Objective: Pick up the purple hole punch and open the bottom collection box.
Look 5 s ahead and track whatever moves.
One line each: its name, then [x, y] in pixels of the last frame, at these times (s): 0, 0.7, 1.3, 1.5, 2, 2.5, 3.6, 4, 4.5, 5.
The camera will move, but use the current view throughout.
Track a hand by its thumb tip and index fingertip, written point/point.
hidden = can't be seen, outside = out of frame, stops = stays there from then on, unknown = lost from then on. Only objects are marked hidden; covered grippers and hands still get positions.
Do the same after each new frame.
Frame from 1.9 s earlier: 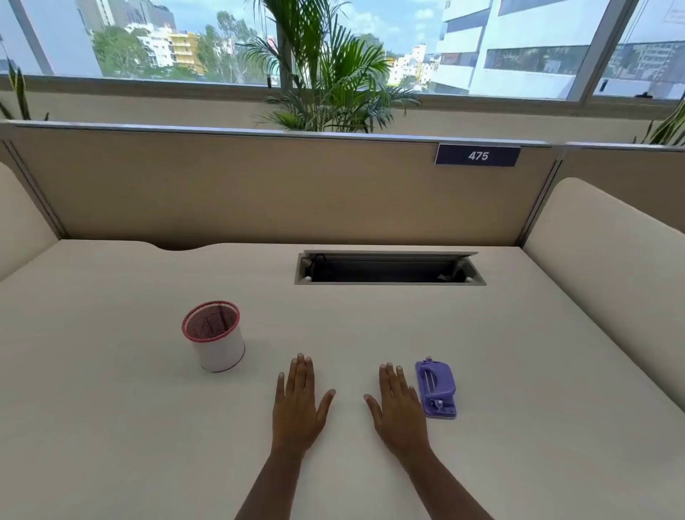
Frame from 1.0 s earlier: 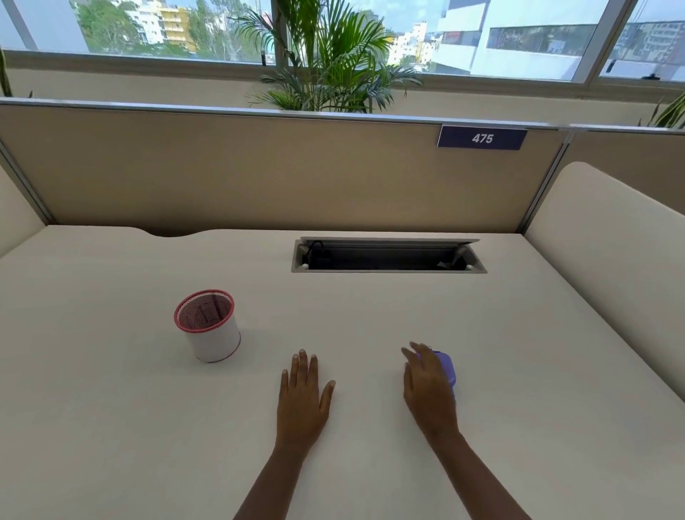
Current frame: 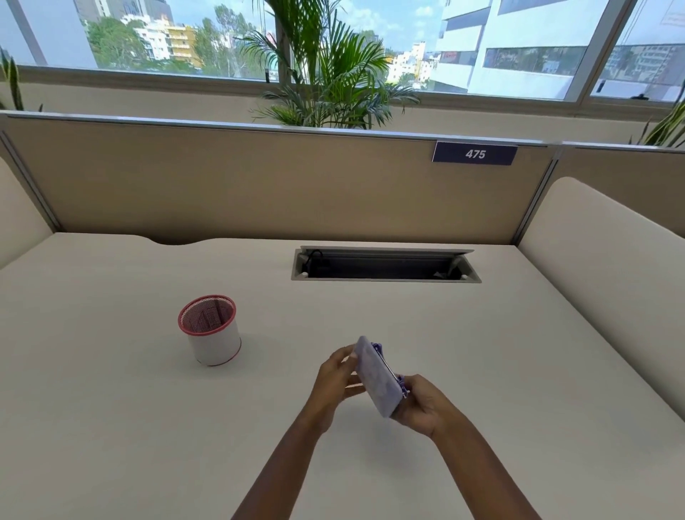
purple hole punch: [384, 375] [367, 389] [356, 390] [360, 389] [361, 396] [344, 373] [359, 353] [362, 346] [363, 345] [359, 360]
left hand: [359, 352]/[367, 350] [340, 345]/[370, 358] [339, 355]/[364, 361] [334, 347]/[364, 360] [342, 358]/[365, 376] [321, 346]/[352, 347] [341, 343]/[362, 335] [340, 349]/[363, 337] [342, 350]/[363, 339] [339, 344]/[363, 334]
right hand: [386, 384]/[381, 384] [365, 367]/[360, 372] [352, 362]/[348, 366] [365, 347]/[357, 367] [374, 349]/[367, 372] [366, 362]/[346, 372] [358, 342]/[357, 353] [364, 335]/[361, 344] [366, 333]/[364, 340] [363, 342]/[358, 354]

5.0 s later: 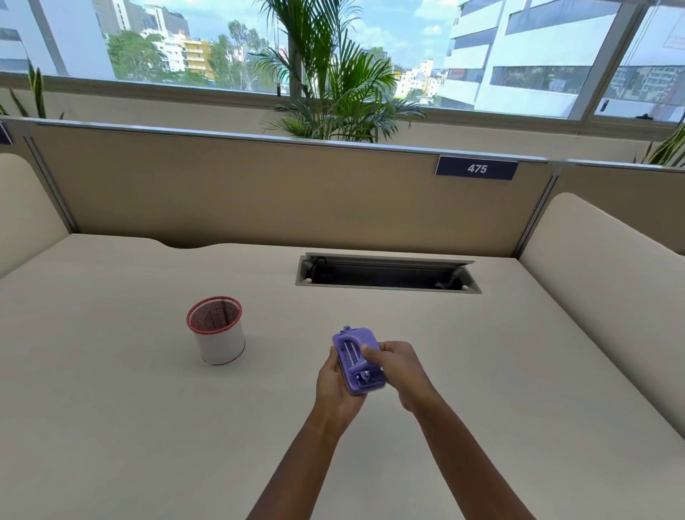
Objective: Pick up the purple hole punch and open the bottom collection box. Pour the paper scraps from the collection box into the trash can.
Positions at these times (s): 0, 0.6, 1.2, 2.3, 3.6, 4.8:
purple hole punch: [359, 360] [364, 347] [384, 343] [421, 385] [419, 379] [419, 379]
translucent plastic collection box: hidden [352, 370] [355, 364] [345, 356] [300, 321] [217, 313]
left hand: [340, 347]/[363, 338] [357, 339]/[367, 339] [353, 344]/[369, 334] [329, 341]/[353, 342] [249, 306]/[229, 287] [229, 322]/[191, 310]
right hand: [363, 345]/[358, 356] [376, 340]/[367, 346] [393, 354]/[388, 349] [436, 377]/[431, 382] [297, 340]/[317, 325] [231, 318]/[227, 294]

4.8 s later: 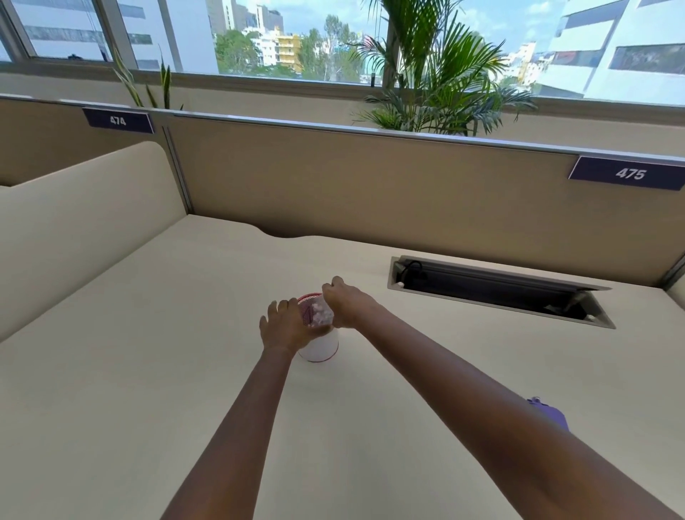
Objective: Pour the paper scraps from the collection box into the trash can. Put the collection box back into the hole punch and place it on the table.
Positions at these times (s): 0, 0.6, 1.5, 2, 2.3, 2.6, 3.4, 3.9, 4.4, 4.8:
purple hole punch: [548, 416] [548, 416] [548, 416] [548, 416] [548, 416] [548, 416] [548, 416] [548, 416] [541, 436] [481, 407]
translucent plastic collection box: [320, 312] [318, 313] [325, 306] [349, 319] [367, 322] [386, 327] [441, 366] [447, 376] [444, 388] [446, 400]
left hand: [331, 323]/[294, 304] [333, 325]/[294, 305] [333, 323]/[295, 302] [328, 327]/[292, 299] [314, 302]/[294, 288] [340, 315]/[350, 318] [417, 348]/[451, 352] [426, 356]/[460, 362] [427, 368]/[453, 376] [440, 381]/[469, 384]
right hand: [334, 320]/[330, 294] [332, 309]/[308, 289] [337, 317]/[333, 286] [362, 351]/[366, 312] [379, 351]/[386, 309] [387, 357]/[406, 322] [458, 395]/[462, 386] [504, 393]/[500, 392] [552, 431]/[551, 423] [494, 404]/[488, 388]

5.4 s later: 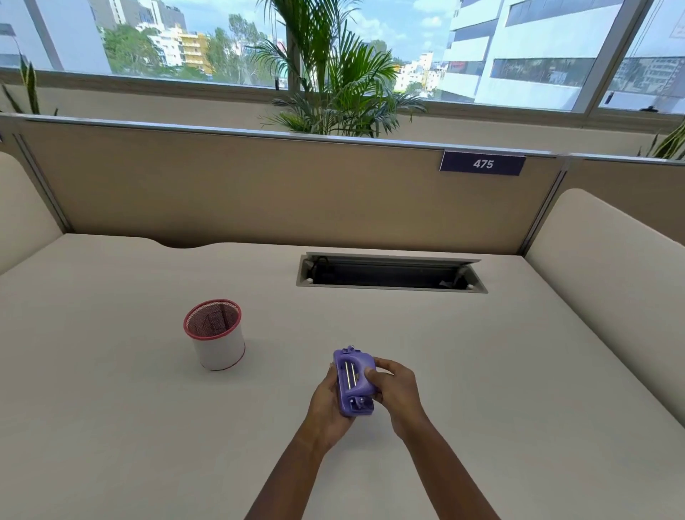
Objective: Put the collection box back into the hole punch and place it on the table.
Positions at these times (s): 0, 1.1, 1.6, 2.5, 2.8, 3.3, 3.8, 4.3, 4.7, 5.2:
purple hole punch: [354, 382] [350, 394] [352, 396] [339, 384] [344, 383] [368, 371] [365, 377] [371, 383] [377, 382] [429, 382]
left hand: [337, 367]/[357, 363] [334, 358]/[350, 368] [338, 363]/[353, 371] [322, 366]/[333, 366] [339, 379]/[348, 376] [354, 383]/[368, 387] [347, 397]/[361, 395] [359, 398]/[374, 393] [362, 400]/[373, 396] [340, 381]/[339, 368]
right hand: [365, 375]/[365, 363] [371, 362]/[365, 363] [369, 366]/[364, 368] [361, 404]/[352, 402] [356, 389]/[348, 394] [377, 381]/[364, 379] [386, 373]/[380, 384] [380, 381]/[373, 387] [387, 384]/[379, 380] [444, 385]/[439, 385]

